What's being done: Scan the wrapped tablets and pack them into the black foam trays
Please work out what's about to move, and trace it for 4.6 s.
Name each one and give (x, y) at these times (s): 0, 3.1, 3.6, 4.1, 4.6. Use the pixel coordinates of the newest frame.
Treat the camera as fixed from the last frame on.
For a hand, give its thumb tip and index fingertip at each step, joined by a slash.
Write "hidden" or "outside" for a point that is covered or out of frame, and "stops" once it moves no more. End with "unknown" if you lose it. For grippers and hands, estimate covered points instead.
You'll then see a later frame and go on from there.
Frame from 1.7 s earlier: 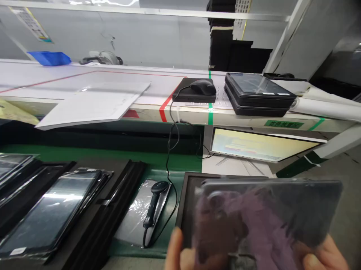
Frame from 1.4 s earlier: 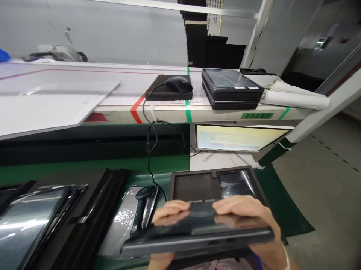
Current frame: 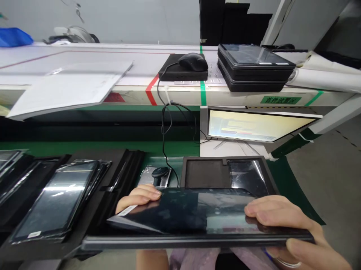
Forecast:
plastic-wrapped tablet: (195, 219) hidden hidden (224, 227) (215, 238)

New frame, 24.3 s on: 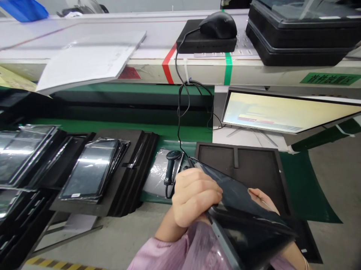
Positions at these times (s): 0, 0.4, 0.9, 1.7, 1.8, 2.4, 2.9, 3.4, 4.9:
plastic-wrapped tablet: (243, 212) (246, 207) (236, 189) (256, 180) stops
black corded barcode scanner: (171, 165) (171, 165) (171, 165) (171, 165) (171, 165) (171, 165) (179, 163) (290, 206) (289, 249)
left hand: (220, 214)/(220, 206) (213, 211)/(213, 201) (199, 164)/(199, 156) (218, 159)/(215, 161) (215, 160)/(213, 161) (210, 170)/(209, 163) (176, 175)/(173, 176) (228, 220)/(232, 204) (211, 251)/(213, 263)
right hand: (251, 195)/(249, 192) (260, 194)/(258, 194) (266, 191)/(263, 191) (276, 190)/(275, 186) (279, 189)/(278, 187) (279, 185)/(277, 181) (245, 188)/(245, 177) (275, 206)/(278, 201) (281, 235)/(298, 216)

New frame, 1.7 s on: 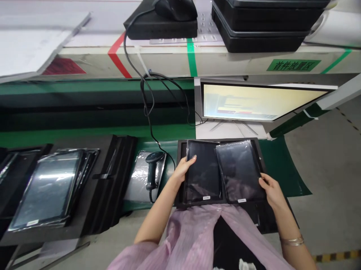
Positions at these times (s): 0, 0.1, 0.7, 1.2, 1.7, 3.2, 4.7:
black corded barcode scanner: (152, 169) (152, 169) (152, 169) (151, 170) (267, 193) (271, 226) (221, 221)
left hand: (199, 158)/(198, 159) (197, 158)/(196, 159) (194, 169)/(192, 162) (158, 180)/(155, 181) (213, 217)/(217, 199) (192, 256)/(194, 268) outside
right hand: (257, 178)/(256, 175) (259, 177)/(259, 174) (260, 172)/(258, 169) (228, 181)/(228, 171) (254, 195)/(258, 189) (262, 220)/(275, 199) (216, 219)/(228, 199)

